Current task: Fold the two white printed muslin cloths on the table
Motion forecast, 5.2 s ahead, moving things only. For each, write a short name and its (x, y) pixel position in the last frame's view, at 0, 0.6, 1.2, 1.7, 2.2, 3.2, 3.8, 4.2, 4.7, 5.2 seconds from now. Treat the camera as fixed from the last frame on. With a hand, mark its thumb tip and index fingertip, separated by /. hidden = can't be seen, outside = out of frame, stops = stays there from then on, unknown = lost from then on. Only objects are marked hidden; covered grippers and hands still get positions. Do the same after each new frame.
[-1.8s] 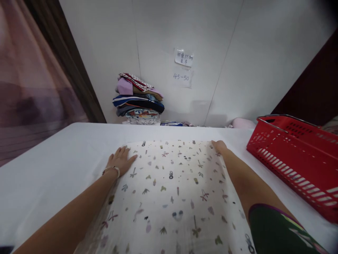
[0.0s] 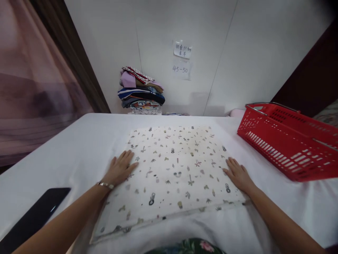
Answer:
left hand: (137, 163)/(135, 153) (122, 199)/(124, 181) (101, 238)/(109, 218) (80, 247)/(107, 226) (92, 243)/(108, 221) (93, 233)/(113, 215) (86, 239)/(107, 224) (104, 210)/(108, 201) (116, 201)/(113, 202) unknown
right hand: (225, 170)/(226, 160) (239, 183)/(237, 174) (246, 195)/(244, 183) (254, 199)/(244, 187) unknown

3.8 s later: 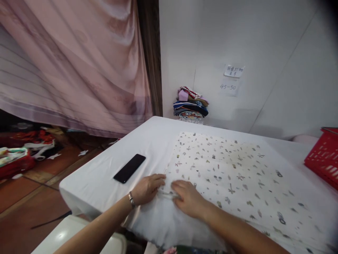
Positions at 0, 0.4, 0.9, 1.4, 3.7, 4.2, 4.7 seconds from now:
white printed muslin cloth: (218, 169) (217, 168) (216, 168) (215, 165) (215, 164) (218, 177) (210, 160)
left hand: (155, 186)/(165, 184) (165, 174)/(165, 171) (171, 173)/(168, 173) unknown
right hand: (176, 198)/(170, 187) (169, 198)/(170, 194) (168, 185)/(169, 176) (169, 179)/(171, 169) (175, 182)/(167, 174) unknown

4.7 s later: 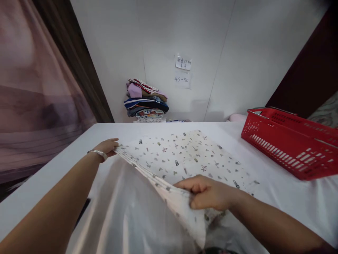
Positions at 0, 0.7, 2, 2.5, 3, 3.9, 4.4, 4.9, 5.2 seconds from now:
white printed muslin cloth: (182, 164) (186, 165) hidden (198, 180) (194, 184) (185, 160) (185, 159) (186, 158) (190, 155)
right hand: (196, 211)/(169, 200) (234, 200)/(222, 195) unknown

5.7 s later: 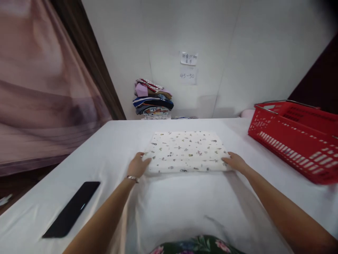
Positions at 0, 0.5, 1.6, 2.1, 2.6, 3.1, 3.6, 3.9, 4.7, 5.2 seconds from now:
white printed muslin cloth: (187, 151) (174, 166) (172, 166) (171, 166) (174, 165) (175, 165) (178, 166) (176, 166) stops
right hand: (223, 159)/(225, 155) (224, 197)/(223, 181) (220, 154)/(217, 152) (218, 153)/(214, 152) (223, 151)/(220, 151) (224, 157)/(223, 160) (219, 161)/(219, 162) (218, 161)/(219, 162) (222, 186)/(227, 191) (222, 198)/(228, 205)

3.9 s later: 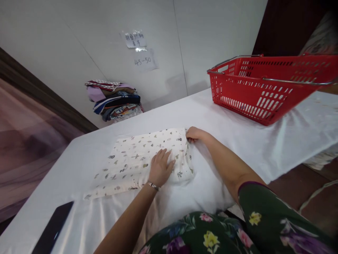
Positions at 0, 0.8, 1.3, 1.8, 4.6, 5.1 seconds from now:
white printed muslin cloth: (146, 159) (143, 162) (141, 164) (142, 164) (157, 165) (149, 150)
left hand: (173, 161)/(172, 153) (181, 168)/(179, 157) (180, 171)/(178, 160) (170, 171)/(168, 160) (122, 144)/(119, 145) (113, 141)/(110, 142)
right hand: (185, 139)/(187, 140) (188, 161)/(191, 163) (187, 171)/(192, 175) (190, 175)/(195, 179) (184, 134)/(188, 129) (171, 118)/(174, 114)

